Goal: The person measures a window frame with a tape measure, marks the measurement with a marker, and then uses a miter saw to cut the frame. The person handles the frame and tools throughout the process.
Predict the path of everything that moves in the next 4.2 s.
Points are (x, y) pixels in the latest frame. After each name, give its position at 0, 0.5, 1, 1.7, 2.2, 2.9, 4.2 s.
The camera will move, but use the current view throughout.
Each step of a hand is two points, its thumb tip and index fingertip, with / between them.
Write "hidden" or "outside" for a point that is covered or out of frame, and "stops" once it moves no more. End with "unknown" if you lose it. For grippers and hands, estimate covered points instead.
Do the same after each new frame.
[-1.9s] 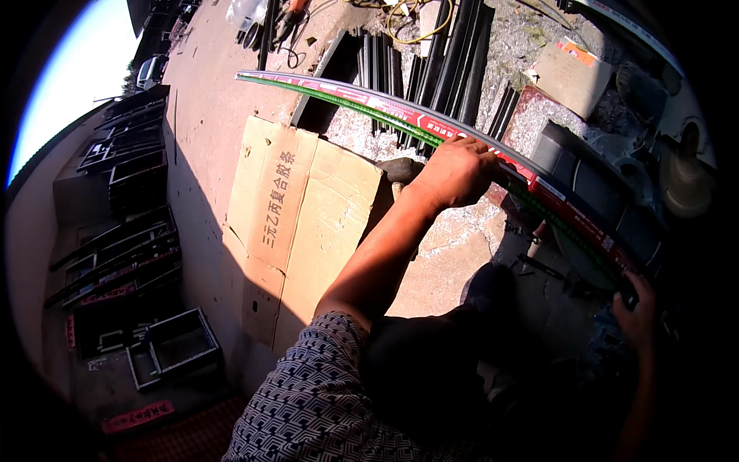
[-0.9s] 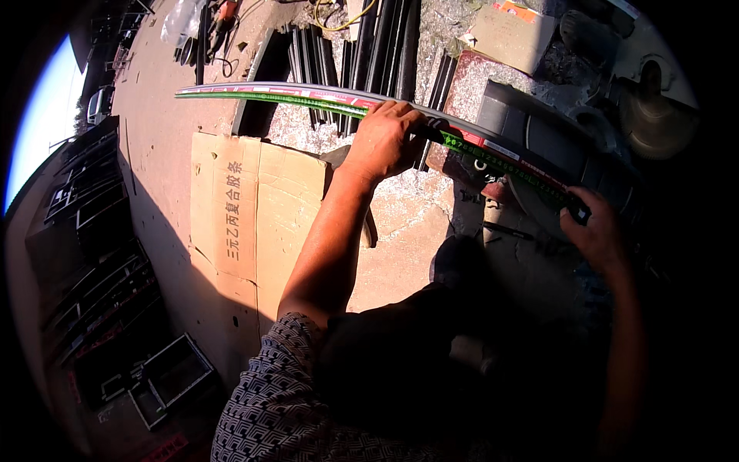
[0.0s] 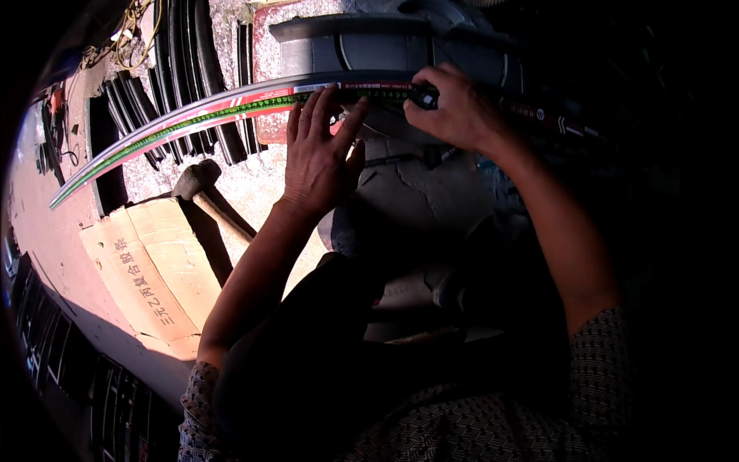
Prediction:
black tape measure with green blade: (424, 97) (422, 97) (426, 94) (430, 90) (429, 88) (448, 92) (448, 92)
white marker pen: hidden hidden hidden hidden hidden (498, 102) (441, 137)
left hand: (357, 144)/(368, 98) (379, 142)/(389, 91) (377, 140)/(389, 88) unknown
right hand: (409, 106)/(421, 82) (406, 106)/(424, 81) (406, 103)/(428, 80) (411, 98)/(427, 81) (410, 99)/(427, 80) (490, 105)/(491, 106) (422, 138)/(424, 138)

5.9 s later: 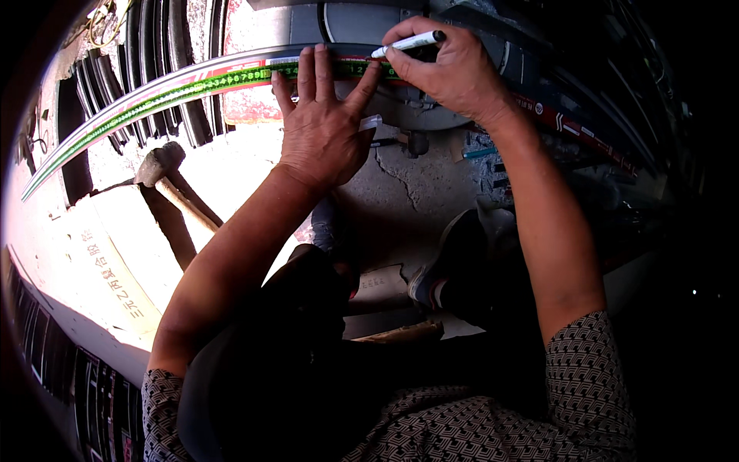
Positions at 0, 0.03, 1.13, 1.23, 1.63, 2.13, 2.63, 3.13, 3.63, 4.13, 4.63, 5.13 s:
long window frame profile with red label film: (356, 54) (356, 54) (356, 54) (356, 54) (356, 54) (356, 54) (356, 54) (356, 54) (356, 54) (356, 54) (392, 67) (390, 70)
black tape measure with green blade: (446, 73) (446, 73) (446, 73) (446, 73) (446, 73) (446, 73) (446, 73) (446, 73) (446, 73) (429, 73) (387, 179) (390, 198)
white marker pen: (410, 43) (410, 43) (406, 43) (407, 43) (407, 43) (424, 37) (440, 112) (408, 109) (454, 157) (454, 155) stops
translucent marker cap: (369, 122) (370, 122) (370, 122) (370, 122) (370, 122) (370, 122) (368, 120) (369, 122) (439, 157) stops
right hand: (390, 57)/(391, 47) (390, 57)/(391, 47) (389, 57)/(389, 47) (390, 56)/(390, 47) (388, 57)/(390, 45) (403, 46)/(404, 35) (415, 116)/(418, 112) (395, 109)/(389, 118) (467, 151)/(464, 165) (408, 80)/(441, 61) (375, 188)/(400, 166) (479, 140)/(484, 138)

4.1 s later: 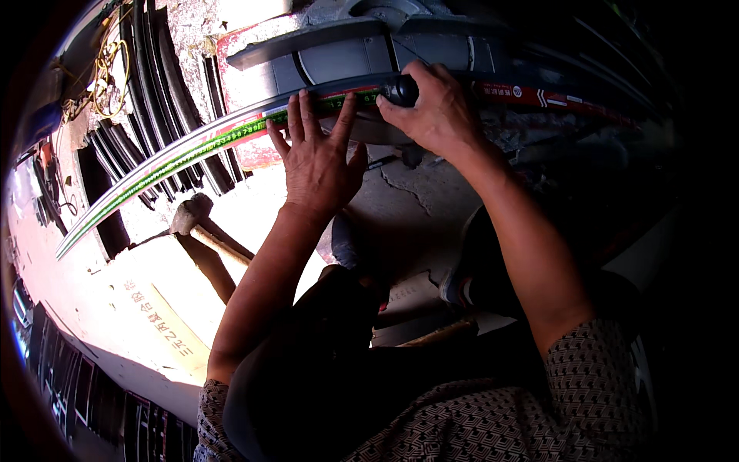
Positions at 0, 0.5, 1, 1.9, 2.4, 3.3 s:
long window frame profile with red label film: (364, 88) (369, 93) (372, 94) (391, 81) (404, 69) (410, 57)
black tape measure with green blade: (400, 90) (388, 194) (400, 210) stops
left hand: (359, 144)/(355, 93) (245, 152)/(228, 99) (221, 134)/(214, 124) (227, 114)/(224, 111) (237, 101)/(236, 96) (235, 87)/(231, 89)
right hand: (384, 102)/(409, 76) (379, 203)/(397, 179) (470, 137)/(476, 134) (543, 83)/(541, 84) (546, 75)/(547, 77) (545, 72)/(540, 67)

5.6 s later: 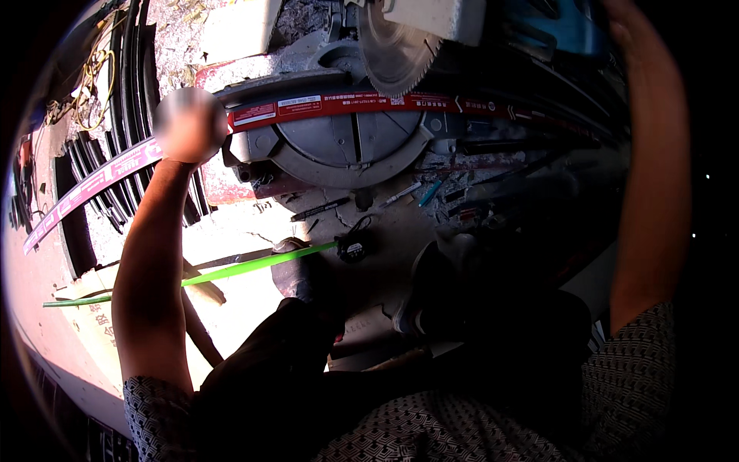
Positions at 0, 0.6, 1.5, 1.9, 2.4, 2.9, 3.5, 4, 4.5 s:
long window frame profile with red label film: (369, 102) (346, 103) stops
miter saw head with blue handle and gray guard: hidden (451, 98) (459, 95) (459, 93) (466, 88) (451, 94) stops

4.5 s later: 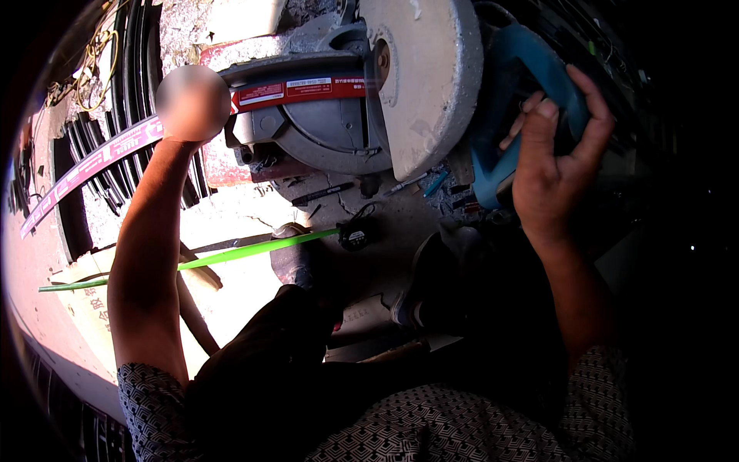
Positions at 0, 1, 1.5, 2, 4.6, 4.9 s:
long window frame profile with red label film: (358, 87) (298, 91) (303, 89) (312, 88) (408, 96) (408, 96)
miter saw head with blue handle and gray guard: (462, 87) (445, 50) (442, 47) (432, 56) outside outside
left hand: (217, 92)/(211, 93) (198, 110)/(197, 83) (205, 103)/(205, 95) (206, 99)/(210, 90) (212, 305)/(202, 293) (259, 454)/(264, 447)
right hand: (536, 103)/(561, 72) (511, 102)/(560, 70) (507, 112)/(557, 79) (496, 125)/(540, 91) unknown

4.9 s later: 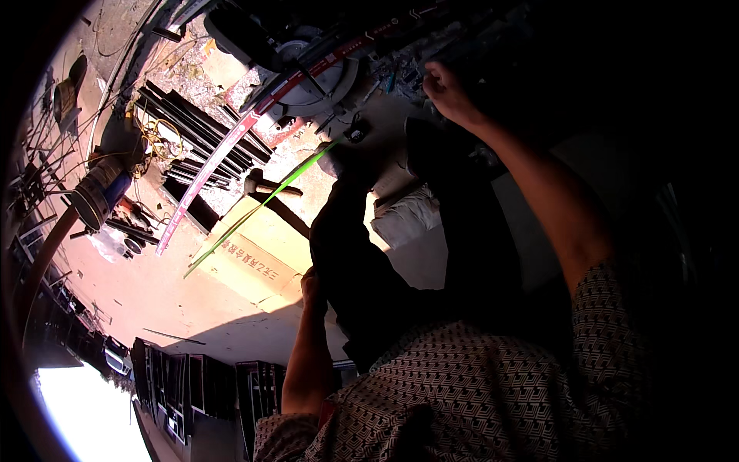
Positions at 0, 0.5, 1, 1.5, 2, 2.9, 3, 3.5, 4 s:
black tape measure with green blade: (357, 132) (357, 132) (351, 137) (359, 139) (361, 123) (366, 116) stops
left hand: (321, 262)/(328, 262) (341, 253)/(323, 247) (312, 249)/(307, 236) (316, 254)/(308, 239) (325, 254)/(317, 239) (375, 288)/(362, 271) (367, 295)/(356, 276) (302, 249)/(299, 247) (338, 214)/(328, 209)
right hand: (424, 78)/(429, 64) (435, 143)/(438, 133) (346, 150)/(342, 134) (354, 148)/(354, 137) (364, 139)/(364, 116) (493, 290)/(486, 297) (484, 296)/(477, 301) (445, 321)/(436, 325) (385, 340)/(376, 346)

